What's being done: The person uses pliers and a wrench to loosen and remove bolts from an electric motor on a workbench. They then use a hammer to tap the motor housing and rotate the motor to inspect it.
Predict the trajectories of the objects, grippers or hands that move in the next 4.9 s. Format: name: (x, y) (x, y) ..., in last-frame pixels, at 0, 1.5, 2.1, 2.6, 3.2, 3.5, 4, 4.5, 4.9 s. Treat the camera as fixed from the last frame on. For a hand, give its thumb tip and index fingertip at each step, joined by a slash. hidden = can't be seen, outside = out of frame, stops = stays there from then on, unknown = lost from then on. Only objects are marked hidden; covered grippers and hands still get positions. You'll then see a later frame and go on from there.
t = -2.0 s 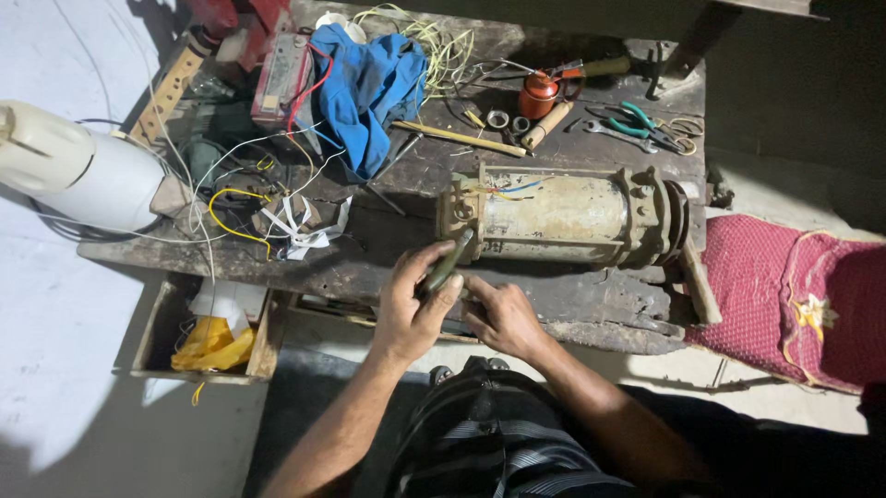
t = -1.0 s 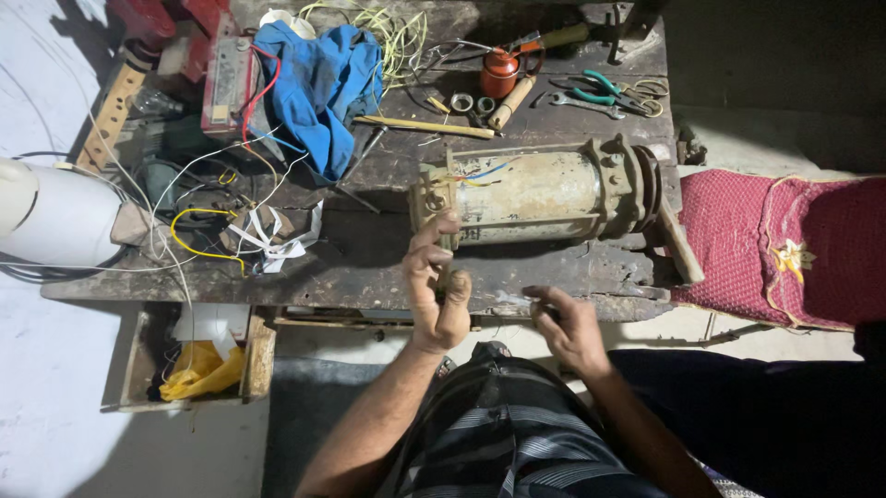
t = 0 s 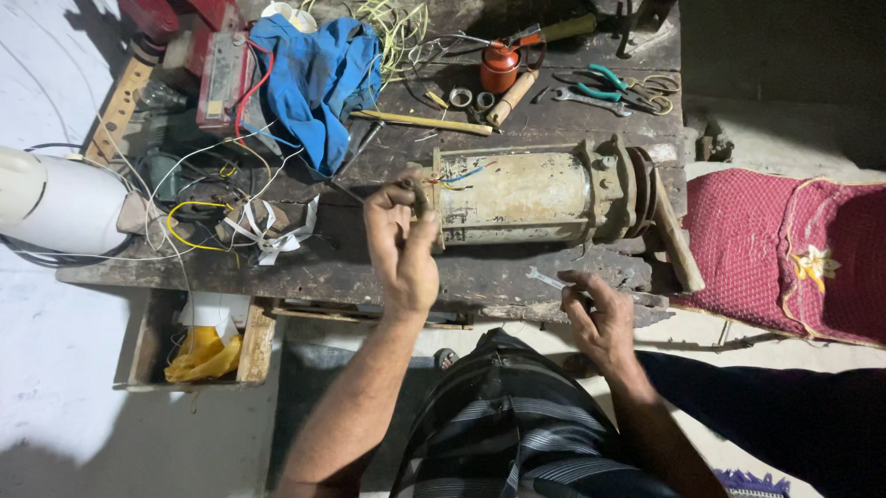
dark green-handled pliers: (417, 202) (431, 243) (427, 227) (431, 235) (441, 233) (437, 238) (440, 242) (423, 236) (426, 230)
small silver open-end wrench: (556, 282) (624, 231) (619, 220) (615, 196) (634, 204) (638, 217) (621, 202) (642, 206) (639, 240)
left hand: (430, 214)/(414, 199) (447, 261)/(417, 241) (443, 249)/(416, 197) (436, 248)/(423, 220) (444, 245)/(425, 215) (441, 246)/(425, 219) (444, 251)/(432, 222) (418, 248)/(391, 220) (433, 246)/(392, 237)
right hand: (573, 290)/(565, 273) (634, 230)/(633, 215) (630, 210)/(623, 202) (621, 121)/(610, 111) (667, 167)/(654, 153) (654, 206)/(650, 193) (644, 133)/(627, 125) (671, 160)/(664, 157) (657, 230)/(650, 218)

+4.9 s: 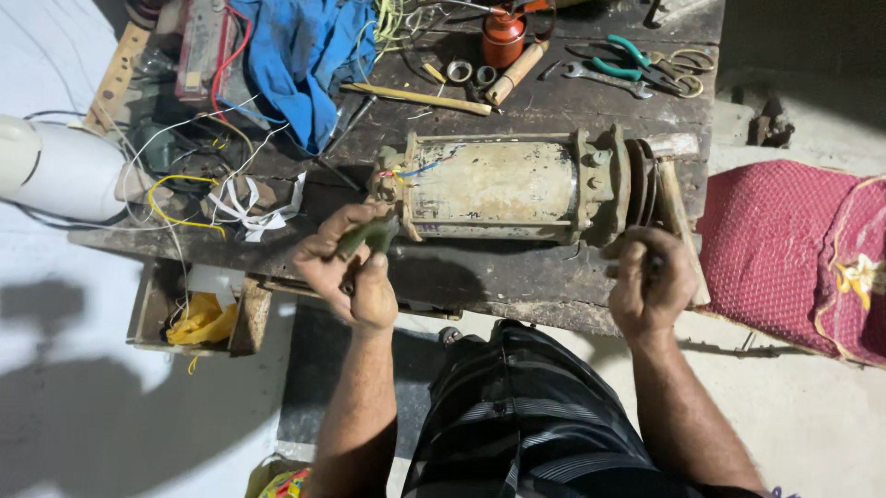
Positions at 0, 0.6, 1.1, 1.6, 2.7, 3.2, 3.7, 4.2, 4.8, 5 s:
dark green-handled pliers: (371, 237) (310, 244) (368, 239) (372, 240) (373, 235) (373, 239) (358, 233) (268, 172) (333, 119) (334, 121)
small silver open-end wrench: (619, 257) (460, 261) (434, 231) (417, 232) (410, 224) (421, 230) (497, 253) (507, 292) (522, 293) (528, 278)
left hand: (378, 254)/(333, 243) (333, 236)/(298, 220) (396, 238)/(380, 227) (390, 234)/(375, 227) (383, 237)/(376, 225) (382, 240)/(375, 227) (386, 228)/(372, 218) (226, 122)/(218, 138) (309, 79)/(290, 87) (308, 86)/(300, 92)
right hand: (639, 248)/(635, 232) (470, 264)/(473, 257) (450, 238)/(448, 228) (437, 235)/(436, 228) (432, 229)/(431, 227) (434, 232)/(435, 230) (514, 271)/(517, 266) (521, 308)/(523, 303) (533, 309)/(538, 302) (540, 289)/(548, 284)

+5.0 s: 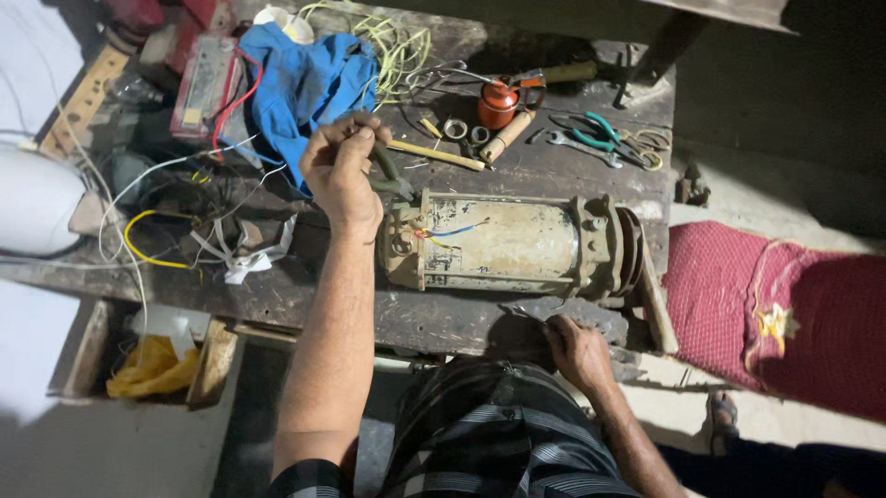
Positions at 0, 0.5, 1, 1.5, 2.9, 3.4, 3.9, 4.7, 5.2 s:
beige electric motor with pulley: (512, 242) (512, 242) (512, 242) (515, 245) (513, 246) (515, 239) (521, 239) (565, 240) (536, 244)
dark green-handled pliers: (388, 170) (398, 154) (410, 142) (446, 129) (426, 151) (321, 217) (365, 220) (383, 269) (383, 269)
heavy hammer with wooden handle: (653, 293) (653, 293) (653, 293) (653, 293) (653, 293) hidden hidden (623, 267) (667, 284)
left hand: (366, 136)/(359, 141) (385, 149)/(395, 106) (420, 129)/(426, 114) (437, 141)/(427, 131) (375, 138)/(382, 118) (332, 204)/(332, 205) (374, 220)/(365, 203) (643, 272)/(643, 204) (617, 296)/(620, 204)
right hand: (546, 329)/(553, 325) (546, 318)/(553, 313) (547, 317)/(552, 310) (631, 257)/(644, 238) (638, 234)/(638, 220) (665, 244)/(650, 243) (645, 287)/(659, 280) (615, 283)/(609, 262) (639, 299)/(647, 288)

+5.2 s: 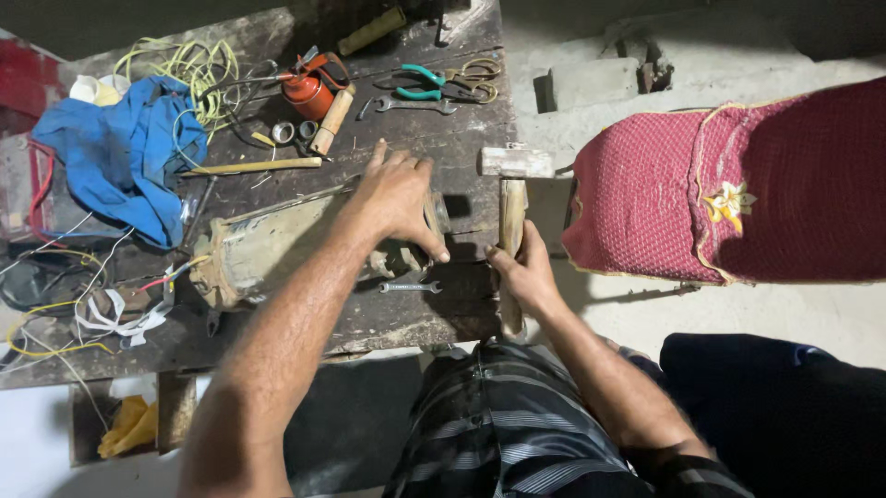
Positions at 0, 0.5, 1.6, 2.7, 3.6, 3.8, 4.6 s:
heavy hammer with wooden handle: (514, 221) (507, 230) (528, 248) (518, 233) (493, 238) (502, 251) (533, 229)
left hand: (436, 262)/(421, 161) (437, 267)/(427, 150) (443, 262)/(425, 145) (443, 265)/(425, 148) (445, 267)/(427, 153) (445, 268)/(426, 155) (395, 178)/(375, 121)
right hand: (487, 249)/(499, 232) (492, 259)/(505, 235) (510, 283)/(521, 269) (505, 268)/(527, 247) (487, 277)/(489, 251) (500, 287)/(506, 264) (516, 259)/(529, 229)

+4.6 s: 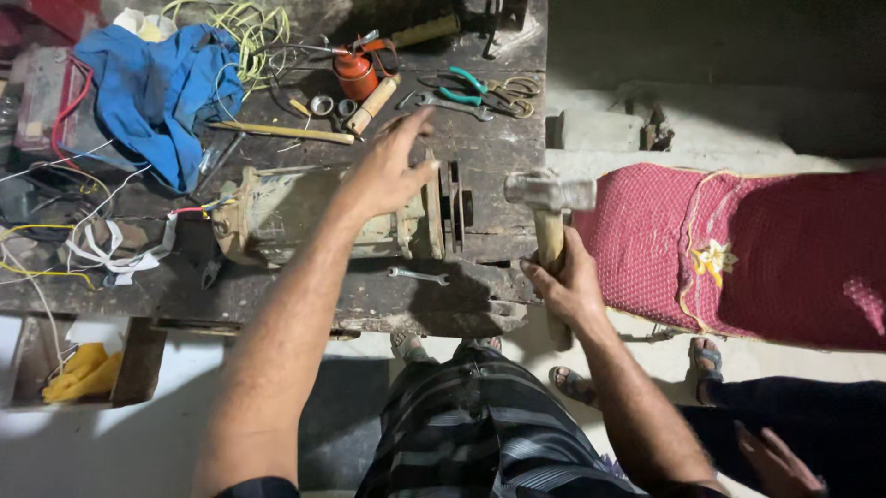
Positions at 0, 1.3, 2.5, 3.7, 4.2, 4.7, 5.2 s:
heavy hammer with wooden handle: (550, 242) (517, 199) (514, 256) stops
left hand: (434, 168)/(426, 113) (455, 226)/(413, 143) (424, 187)/(425, 158) stops
right hand: (529, 267)/(545, 242) (492, 194)/(484, 154) (467, 173)/(463, 175) (453, 171)/(464, 171) (456, 196)/(483, 177) (459, 214)/(481, 195) (449, 165)/(460, 170)

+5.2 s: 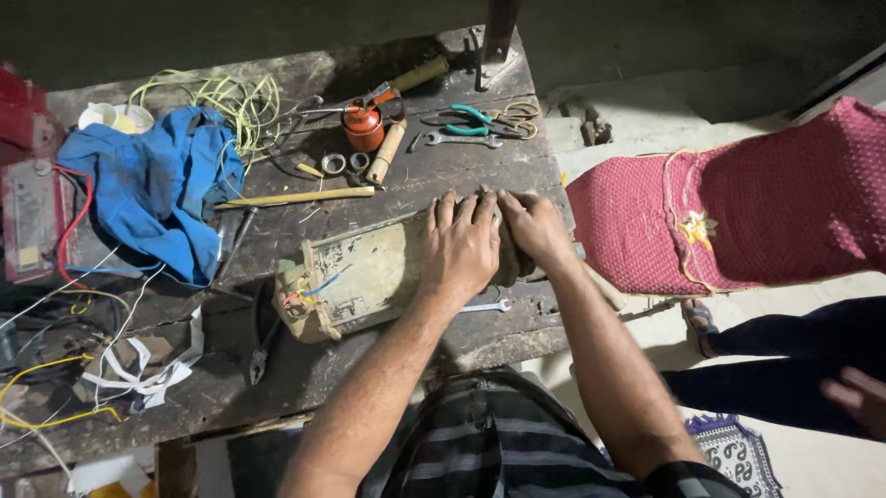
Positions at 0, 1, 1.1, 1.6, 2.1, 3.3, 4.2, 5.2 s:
beige electric motor with pulley: (399, 266) (396, 268) (395, 269) (397, 266) (397, 264) (407, 261) (415, 257) (408, 279)
small silver open-end wrench: (482, 307) (482, 307) (482, 307) (482, 307) (482, 307) (482, 307) (393, 343) (264, 355)
left hand: (495, 222)/(489, 191) (495, 221)/(484, 188) (496, 219)/(485, 185) (497, 223)/(488, 190) (494, 221)/(488, 189) (244, 318)/(248, 318) (383, 357)/(383, 351) (291, 339)/(291, 318)
right hand: (503, 194)/(506, 196) (514, 212)/(516, 191) (519, 224)/(520, 197) (520, 229)/(522, 201) (502, 190)/(501, 190) (517, 260)/(540, 210) (500, 247)/(518, 199) (495, 218)/(493, 185)

